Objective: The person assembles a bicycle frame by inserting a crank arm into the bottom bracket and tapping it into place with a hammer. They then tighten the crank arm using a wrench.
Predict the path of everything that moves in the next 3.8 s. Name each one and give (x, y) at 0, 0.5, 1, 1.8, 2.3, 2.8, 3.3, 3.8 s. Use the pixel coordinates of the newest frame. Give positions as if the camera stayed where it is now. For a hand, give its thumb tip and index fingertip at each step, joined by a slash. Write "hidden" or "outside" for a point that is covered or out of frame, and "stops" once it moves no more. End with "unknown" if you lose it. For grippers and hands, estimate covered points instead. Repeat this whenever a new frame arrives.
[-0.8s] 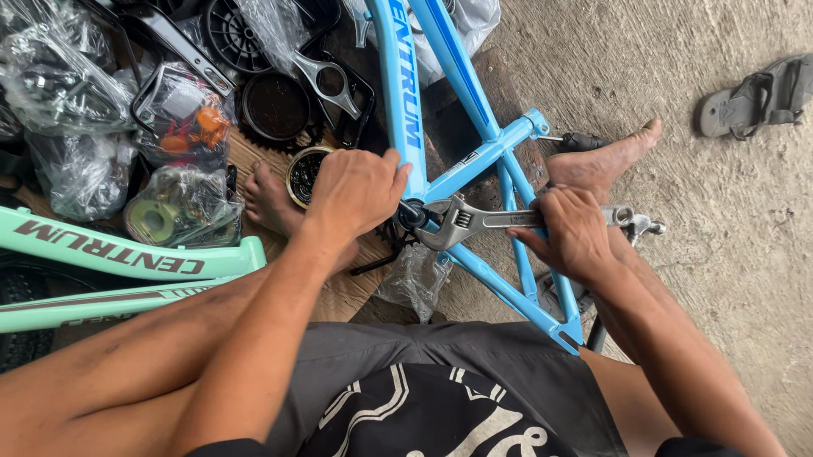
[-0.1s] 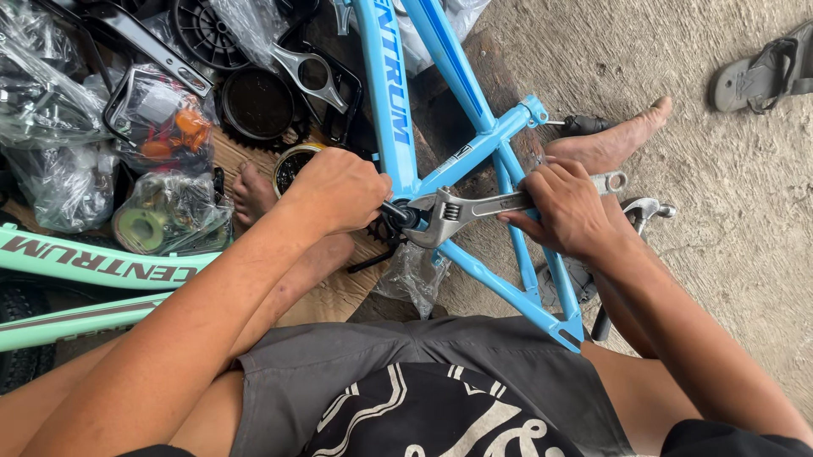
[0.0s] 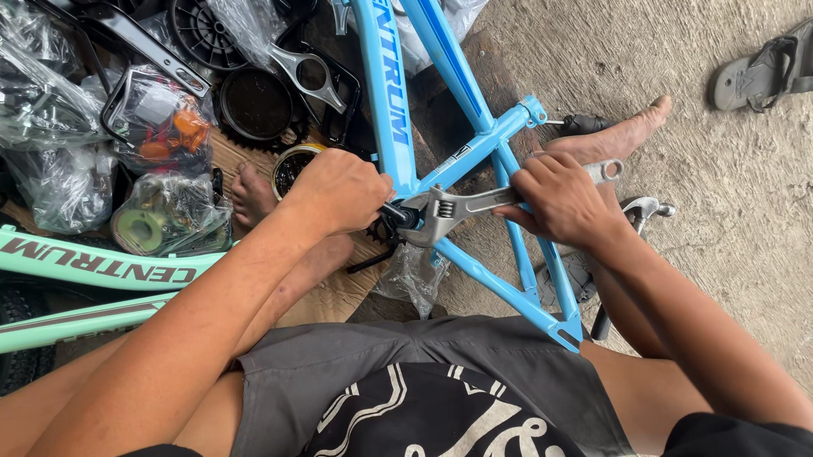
silver adjustable wrench: (506, 197) (505, 192) (513, 206) (513, 200) (502, 194) (504, 194) (504, 170) (491, 151)
left hand: (385, 198)/(368, 195) (387, 207)/(374, 206) (382, 204)/(371, 201) (382, 203)/(369, 203) (386, 199)/(375, 203) (389, 204)/(376, 208) (387, 213)/(376, 214) (397, 233)/(383, 233)
right hand: (496, 213)/(525, 193) (499, 208)/(524, 182) (502, 222)/(532, 203) (503, 217)/(533, 199) (490, 211)/(518, 188) (499, 211)/(516, 178) (485, 168)/(498, 155) (476, 141)/(485, 136)

